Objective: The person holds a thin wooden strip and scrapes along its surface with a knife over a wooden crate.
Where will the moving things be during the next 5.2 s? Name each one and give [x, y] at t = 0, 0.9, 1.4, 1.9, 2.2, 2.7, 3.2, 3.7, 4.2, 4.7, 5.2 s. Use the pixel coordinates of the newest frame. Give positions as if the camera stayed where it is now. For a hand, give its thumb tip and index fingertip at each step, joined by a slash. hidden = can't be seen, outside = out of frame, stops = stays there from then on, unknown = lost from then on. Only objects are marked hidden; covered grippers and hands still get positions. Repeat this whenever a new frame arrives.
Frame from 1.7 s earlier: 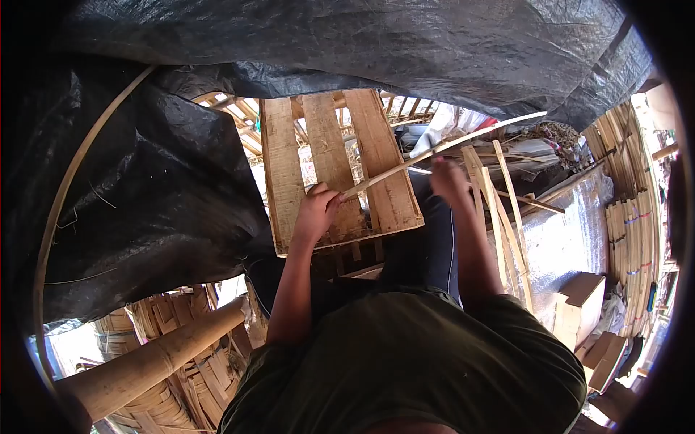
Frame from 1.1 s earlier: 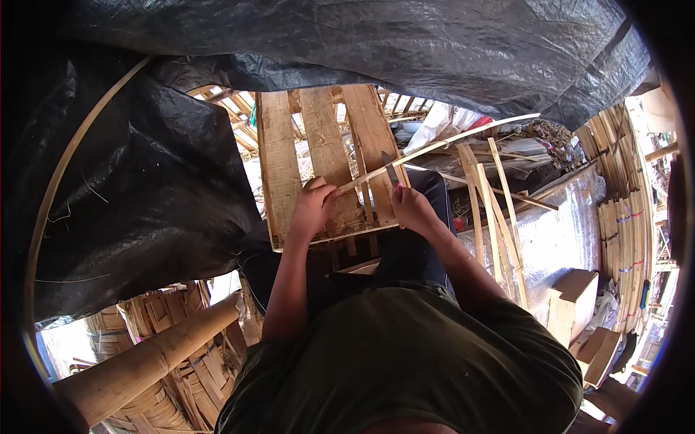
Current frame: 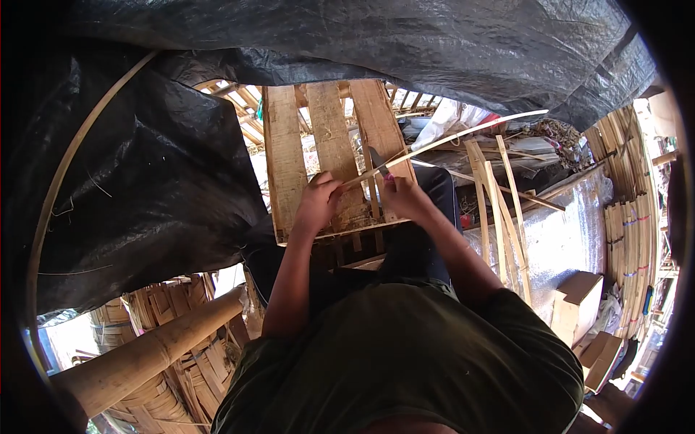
thin wooden strip: [424, 150] [428, 147] [431, 145] [443, 141] [441, 144] [435, 145] [430, 147] stops
knife with pink handle: [383, 169] [393, 153] [385, 139] [393, 143] [394, 147] [392, 140] [384, 171] [378, 173] [392, 165] [381, 166] [375, 168]
right hand: [388, 179]/[392, 190] [386, 164]/[390, 179] [378, 151]/[384, 156] [385, 161]/[389, 164] [387, 162]/[390, 168] [386, 157]/[391, 156] [388, 175]/[392, 202] [384, 172]/[384, 190] [390, 179]/[399, 181] [389, 181]/[393, 176] [380, 185]/[387, 183]

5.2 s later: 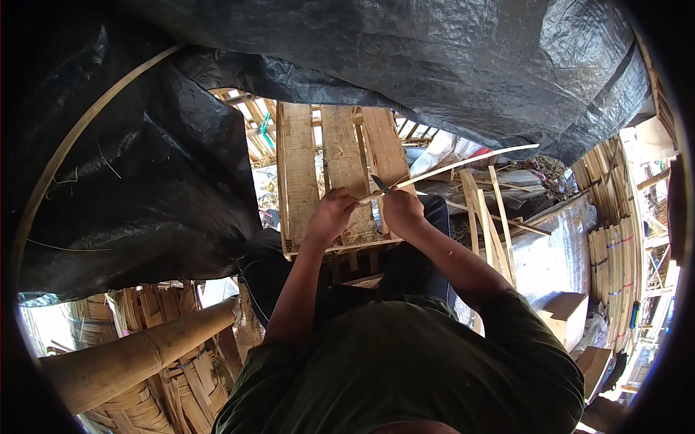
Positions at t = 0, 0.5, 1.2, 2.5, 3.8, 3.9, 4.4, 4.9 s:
thin wooden strip: [433, 173] [436, 174] [438, 173] [441, 171] [406, 189] [407, 190] [405, 193] [410, 188]
knife with pink handle: [384, 189] [386, 190] [384, 175] [462, 156] [410, 172] [411, 173] [426, 174] [446, 168]
right hand: [389, 205]/[394, 203] [389, 201]/[394, 201] [383, 185]/[392, 187] [457, 165]/[464, 163] [419, 179]/[418, 176] [418, 179]/[419, 176] [436, 183]/[432, 177] [450, 173]/[449, 177]

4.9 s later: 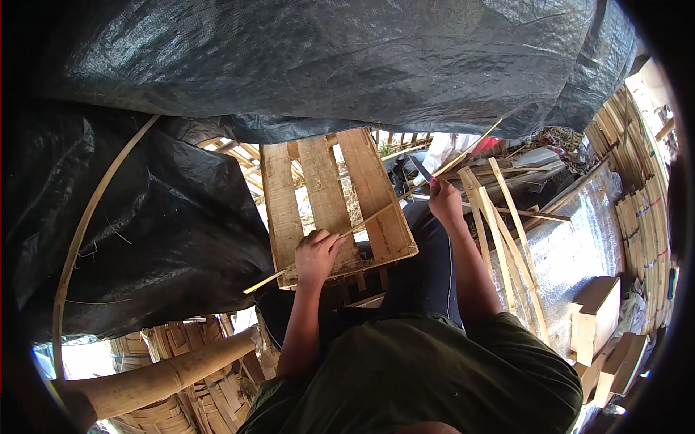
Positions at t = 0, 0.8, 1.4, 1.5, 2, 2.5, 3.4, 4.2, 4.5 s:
knife with pink handle: [428, 176] [423, 185] [424, 187] [433, 182] [426, 186] [436, 182] [426, 190] [454, 244] [464, 220]
right hand: [432, 181]/[434, 185] [424, 190]/[426, 196] [430, 189]/[433, 192] [435, 187]/[438, 193] [430, 191]/[430, 198] [435, 182]/[434, 195] [421, 190]/[427, 199] [453, 232]/[435, 237] [470, 217]/[449, 218]

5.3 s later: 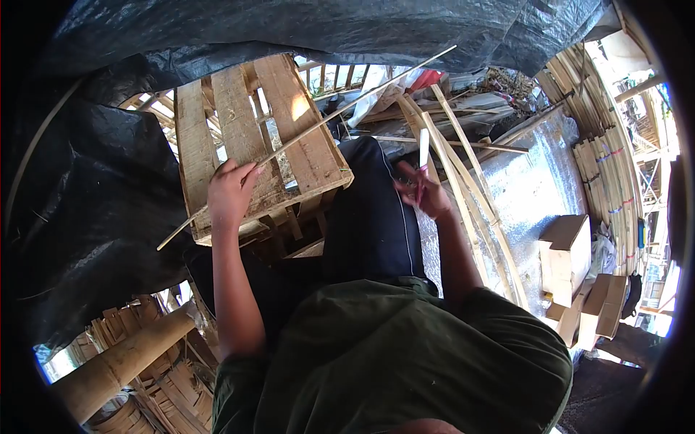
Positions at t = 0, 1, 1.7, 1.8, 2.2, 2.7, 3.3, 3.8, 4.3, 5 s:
knife with pink handle: [422, 165] [412, 125] [347, 90] [349, 89] [375, 88] [361, 90] [368, 85] [363, 91] [353, 95] [358, 97]
left hand: [259, 169]/[252, 164] [258, 168]/[251, 166] [252, 167]/[245, 165] [250, 167]/[240, 165] [249, 167]/[238, 168] stops
right hand: [427, 165]/[412, 170] [404, 135]/[394, 139] [347, 103]/[352, 94] [347, 100]/[352, 92] [381, 92]/[380, 106] [368, 90]/[375, 108] [372, 84]/[377, 105] [365, 91]/[366, 105] [346, 101]/[355, 117] [358, 106]/[369, 102]

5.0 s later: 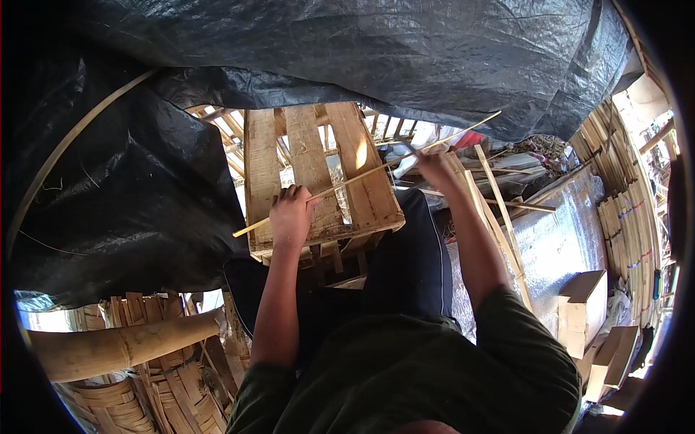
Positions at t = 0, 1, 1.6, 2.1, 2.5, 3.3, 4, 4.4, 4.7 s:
thin wooden strip: [375, 170] [380, 168] [381, 168] [379, 168] [378, 170] [374, 172] [379, 169] [398, 170] [405, 170]
knife with pink handle: [413, 151] [413, 150] [400, 160] [397, 163] [400, 165] [385, 168] [382, 166] [424, 157] [428, 149]
left hand: [317, 200]/[305, 200] [318, 199]/[305, 199] [317, 198]/[305, 200] [318, 199]/[306, 200] [316, 198]/[305, 199] [315, 198]/[304, 199] [316, 199]/[305, 199] [344, 191]/[331, 191] [356, 192]/[346, 190]
right hand: [413, 159]/[422, 157] [415, 154]/[418, 172] [407, 163]/[407, 175] [409, 164]/[405, 176] [405, 165]/[402, 177] [389, 171]/[397, 181] [393, 170]/[397, 193] [415, 158]/[417, 181] [419, 156]/[425, 169]

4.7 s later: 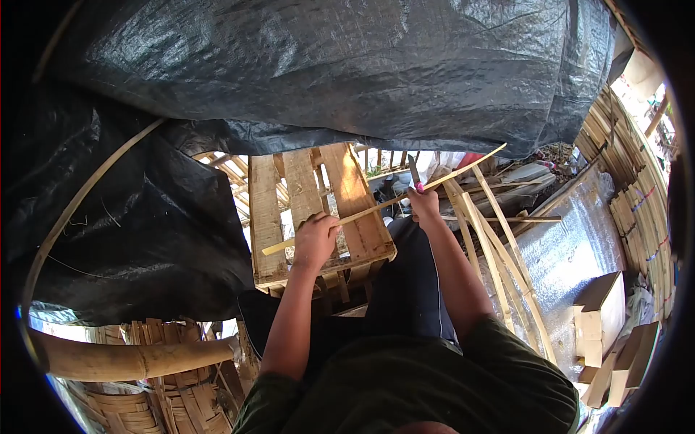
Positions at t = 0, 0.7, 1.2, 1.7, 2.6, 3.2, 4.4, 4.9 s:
knife with pink handle: [416, 178] [438, 175] [413, 188] [410, 190] [414, 192] [407, 195] [393, 204] [389, 207]
right hand: [408, 186]/[414, 198] [440, 181]/[434, 192] [414, 188]/[416, 200] [415, 190]/[418, 205] [414, 194]/[418, 203] [409, 202]/[414, 207] [404, 207]/[407, 217] [393, 210]/[398, 234]

